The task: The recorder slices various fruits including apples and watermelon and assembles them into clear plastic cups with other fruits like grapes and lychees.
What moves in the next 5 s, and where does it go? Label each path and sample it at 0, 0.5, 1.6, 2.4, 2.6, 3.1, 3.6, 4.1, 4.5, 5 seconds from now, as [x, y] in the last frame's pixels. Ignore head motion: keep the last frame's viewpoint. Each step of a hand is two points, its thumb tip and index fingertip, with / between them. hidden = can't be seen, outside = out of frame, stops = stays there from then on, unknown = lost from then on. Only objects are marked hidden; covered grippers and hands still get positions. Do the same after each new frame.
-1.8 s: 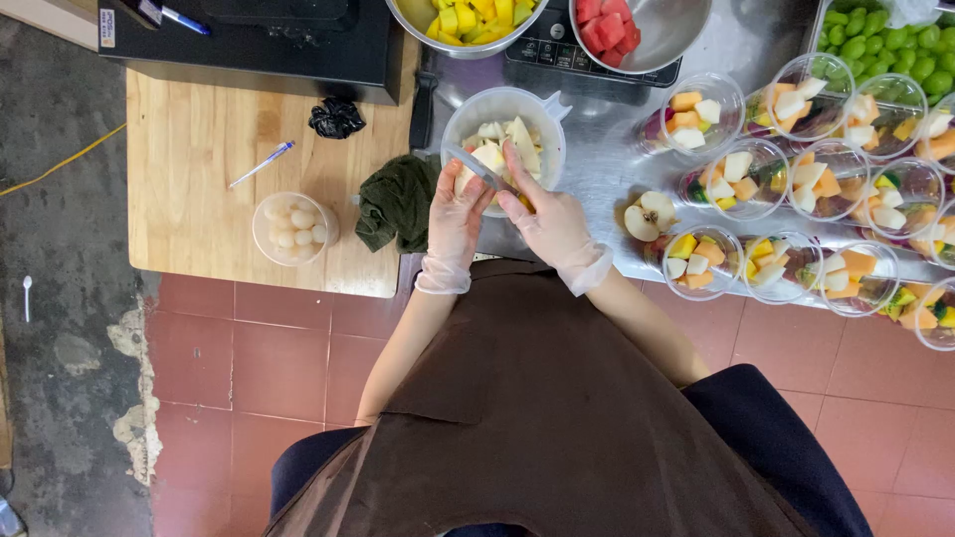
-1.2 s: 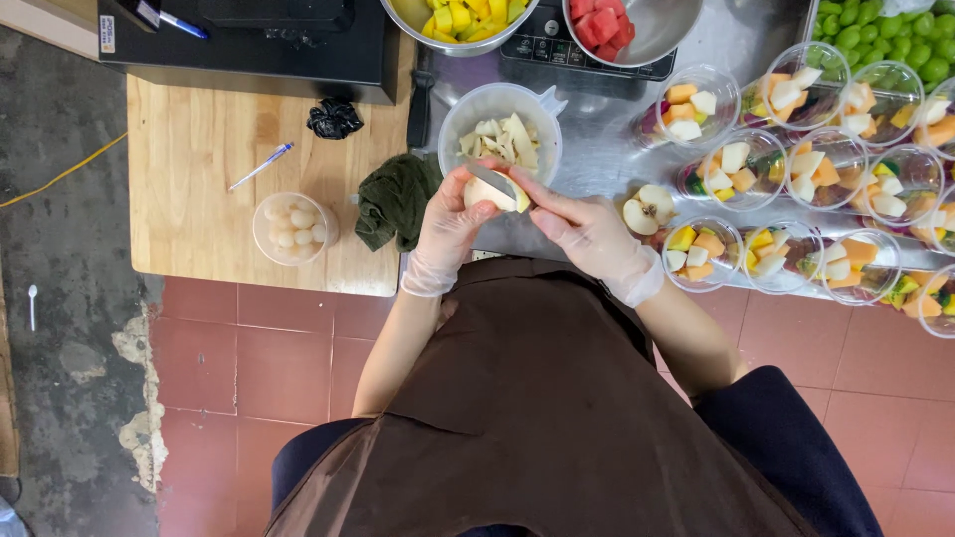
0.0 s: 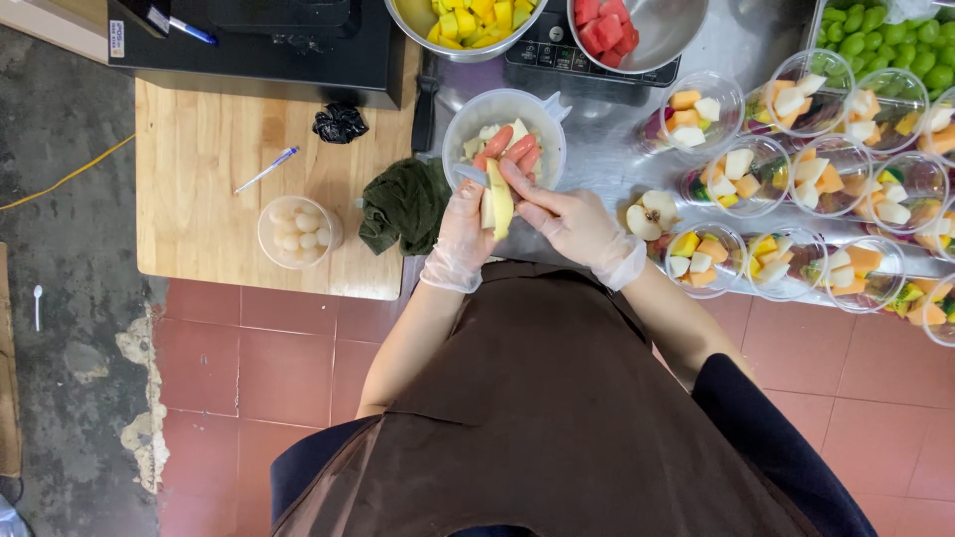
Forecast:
paring knife with yellow handle: [477, 176] [489, 164] [468, 170] [435, 143] [429, 134] [541, 131] [512, 246] [466, 181] [580, 207] [758, 254]
apple wedge: [495, 200] [503, 193] [464, 151] [443, 162] [438, 162] [419, 165] [379, 186] [433, 163] [575, 187] [760, 245]
strip of yellow apple peel: hidden [509, 197] [515, 230] [515, 230] [515, 230] [515, 230] [523, 234] hidden hidden hidden
left hand: [473, 168]/[508, 129] [495, 193]/[502, 179] [434, 140]/[462, 127] [418, 145]/[439, 120] [412, 142]/[435, 117] [391, 149]/[417, 135] [373, 182]/[377, 149] [439, 183]/[432, 135] [575, 205]/[584, 165] [747, 208]/[778, 217]
right hand: [520, 215]/[507, 170] [525, 201]/[515, 150] [491, 193]/[478, 148] [470, 178]/[455, 136] [462, 171]/[449, 127] [547, 155]/[564, 121] [528, 262]/[537, 250] [476, 206]/[492, 156] [591, 236]/[611, 191] [766, 276]/[781, 247]

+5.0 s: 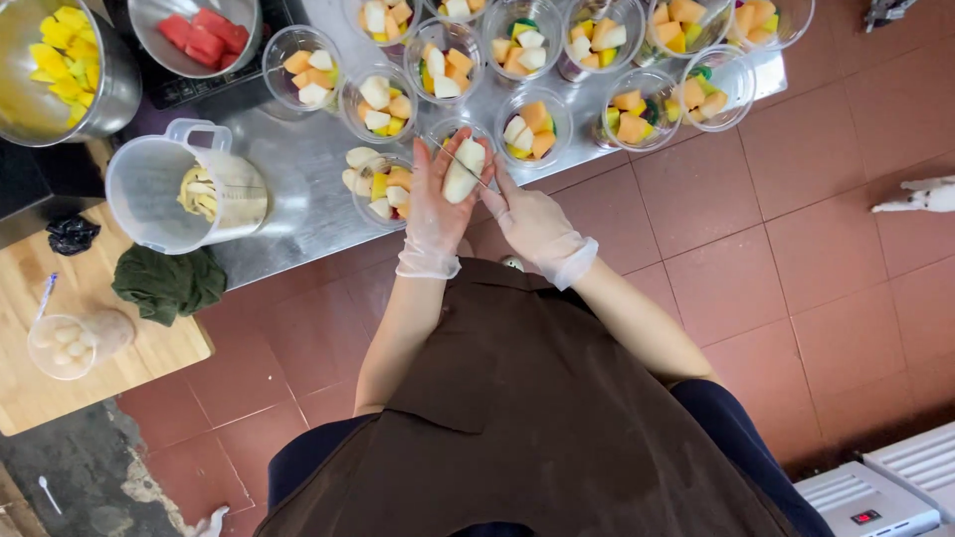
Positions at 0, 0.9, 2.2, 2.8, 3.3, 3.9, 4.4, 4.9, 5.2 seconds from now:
paring knife with yellow handle: [476, 176] [661, 166] [755, 84] [564, 104] [394, 216] [392, 208] [404, 207] [391, 225] [394, 222]
apple wedge: [463, 170] [522, 81] hidden hidden hidden hidden hidden hidden hidden
large yellow-skinned apple piece: [361, 170] [361, 170] [361, 170] [443, 160] [378, 194] [376, 195] [364, 208] stops
left hand: [414, 146]/[466, 133] [533, 85]/[527, 61] outside [459, 168]/[424, 165] [382, 209]/[351, 193] [382, 214]/[354, 192] [374, 223]/[355, 198] [374, 229]/[361, 215] [374, 227]/[360, 215]
right hand: [487, 196]/[504, 155] [677, 172]/[667, 155] [764, 102]/[736, 104] [572, 135]/[555, 121] [412, 240]/[411, 227] [400, 223]/[414, 220] [409, 231]/[424, 226] [399, 244]/[416, 239] [402, 245]/[420, 241]

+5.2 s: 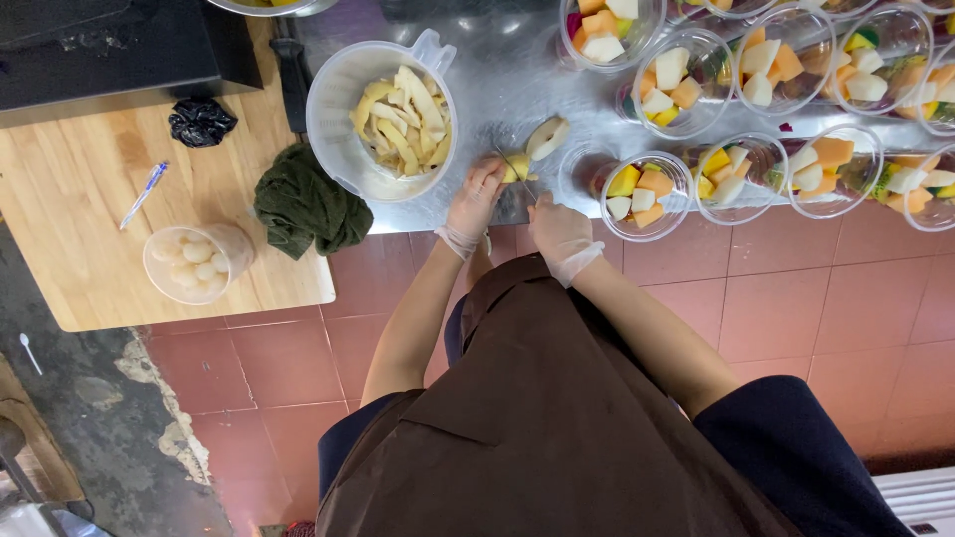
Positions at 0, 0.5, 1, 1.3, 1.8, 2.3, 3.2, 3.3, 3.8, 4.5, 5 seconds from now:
paring knife with yellow handle: [525, 183] [511, 186] [454, 213] [454, 209] [435, 142] [400, 169] [417, 136] [424, 140] [459, 176] [437, 201] [429, 171]
large yellow-skinned apple piece: [516, 167] [475, 167] [450, 197] [438, 177] [415, 163] [359, 142] [404, 147] [412, 149] [458, 200] [457, 194] [460, 212]
left hand: [507, 184]/[503, 168] [485, 177]/[464, 156] [425, 172]/[465, 153] [401, 154]/[444, 133] [367, 161]/[402, 117] [315, 130]/[353, 100] [413, 146]/[392, 117] [415, 152]/[397, 124] [455, 215]/[430, 116] [415, 142]/[451, 112] [412, 168]/[453, 98]
right hand: [530, 210]/[547, 210] [524, 219]/[536, 216] [489, 235]/[475, 186] [483, 229]/[462, 180] [453, 185]/[442, 131] [431, 187]/[413, 125] [443, 164]/[428, 100] [451, 167]/[434, 107] [511, 210]/[470, 159] [491, 223]/[459, 180] [484, 201]/[454, 156]

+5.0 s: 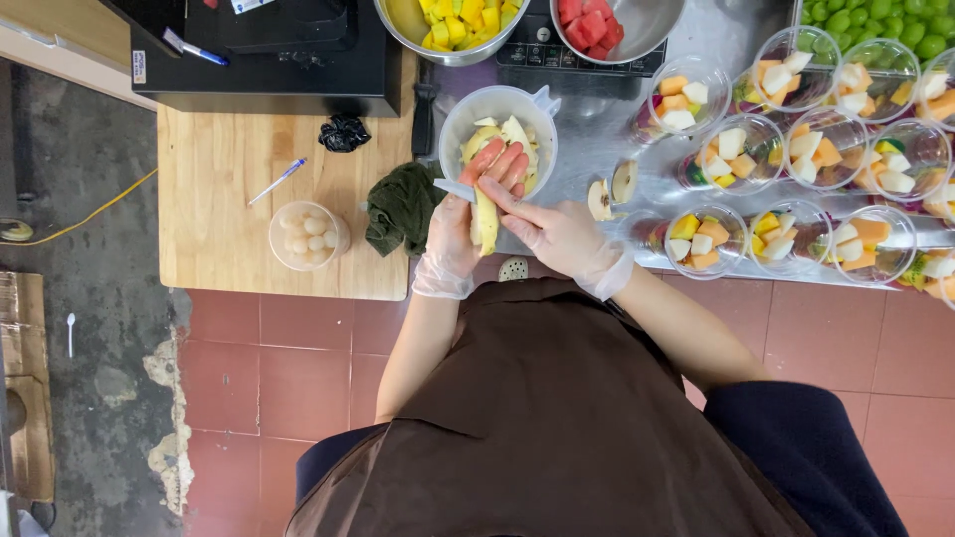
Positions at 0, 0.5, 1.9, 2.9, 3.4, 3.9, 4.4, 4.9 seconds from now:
paring knife with yellow handle: [466, 192] [478, 149] [470, 187] [459, 159] [535, 159] [585, 214] [752, 283] [832, 312]
large yellow-skinned apple piece: [483, 218] [489, 180] [465, 169] [459, 183] [431, 180] [580, 211] [768, 279] [869, 327]
left hand: [454, 184]/[495, 142] [477, 184]/[481, 154] [444, 160]/[462, 152] [446, 170]/[456, 144] [424, 174]/[428, 148] [578, 222]/[578, 178] [777, 287]/[765, 260] [877, 331]/[867, 317]
right hand: [504, 224]/[487, 185] [510, 187]/[497, 144] [488, 207]/[480, 156] [482, 179]/[466, 150] [563, 172]/[553, 123] [599, 235]/[604, 192] [766, 307]/[761, 268] [844, 342]/[822, 323]

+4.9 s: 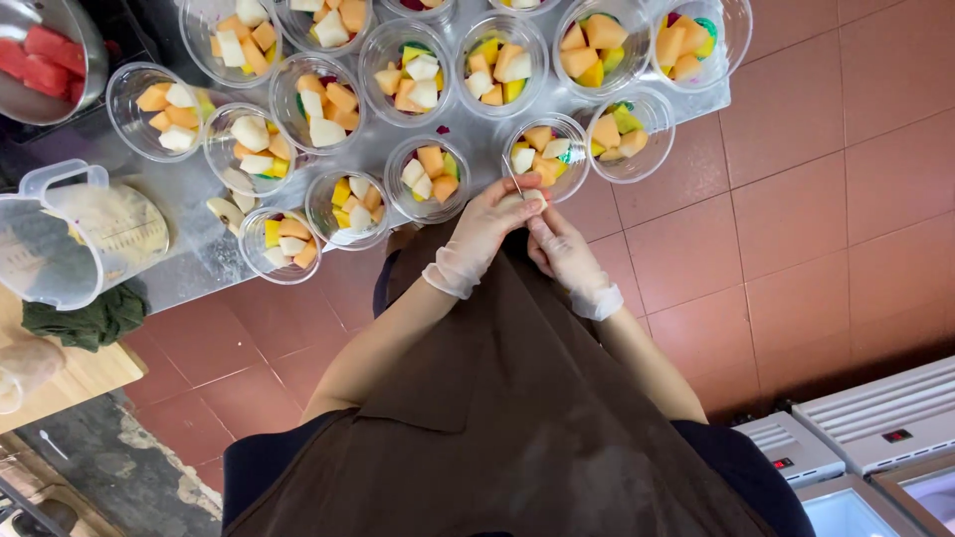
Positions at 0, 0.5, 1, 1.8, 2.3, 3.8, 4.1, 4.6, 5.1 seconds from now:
paring knife with yellow handle: [518, 188] [537, 47] [513, 13] [546, 18] [679, 92] [72, 331] [107, 266] [99, 292] [66, 291]
large yellow-skinned apple piece: [533, 197] [519, 78] outside outside hidden hidden hidden hidden hidden
apple wedge: [225, 213] [225, 213] [225, 213] [225, 213] [225, 213] [116, 283] [124, 252] [106, 259] [160, 250]
left hand: [531, 202]/[538, 182] [514, 48]/[528, 35] outside outside outside [25, 309]/[59, 271] [39, 289]/[107, 258] [37, 292]/[52, 254] [93, 260]/[131, 244]
right hand: [533, 219]/[525, 201] [548, 90]/[556, 38] [518, 29]/outside [551, 39]/[552, 21] [688, 93]/[666, 83] [107, 337]/[59, 311] [114, 287]/[100, 251] [121, 301]/[89, 274] [119, 288]/[61, 278]

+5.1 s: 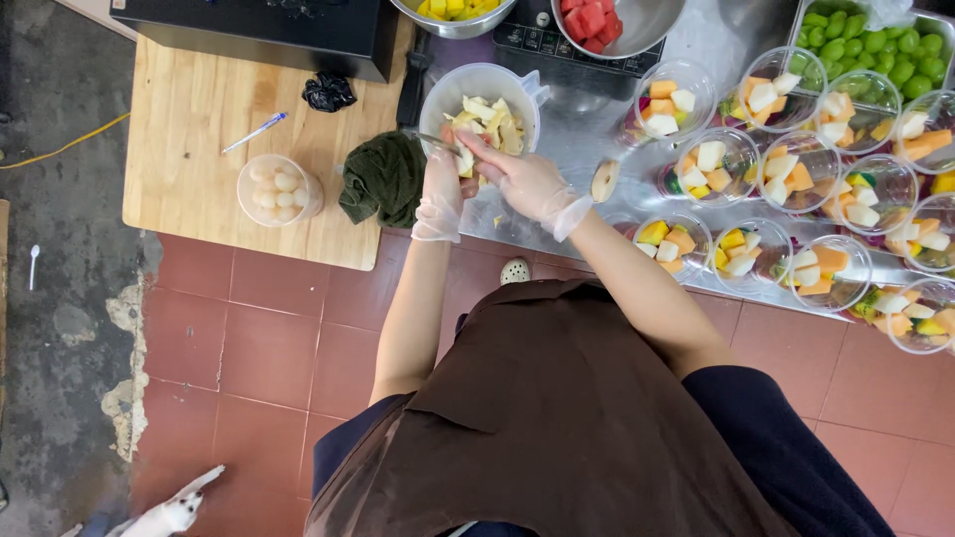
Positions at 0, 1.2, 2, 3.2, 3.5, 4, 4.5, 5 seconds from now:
paring knife with yellow handle: [446, 145] [467, 153] [452, 156] [529, 172] [536, 168] [468, 148] [467, 155] [461, 136]
apple wedge: [464, 155] [463, 158] [466, 170] [478, 139] [461, 141] [466, 136] [473, 144] [471, 153]
left hand: [441, 129]/[476, 141] [448, 165]/[454, 127] [447, 134]/[476, 108] [473, 153]/[477, 130] [472, 155]/[463, 124] [442, 122]/[465, 119] [447, 130]/[465, 124] [449, 136]/[468, 122]
right hand: [480, 173]/[460, 134] [496, 181]/[478, 142] [487, 188]/[475, 138] [502, 147]/[484, 118] [507, 137]/[494, 125] [485, 162]/[498, 110] [494, 175]/[482, 127] [489, 162]/[476, 114]

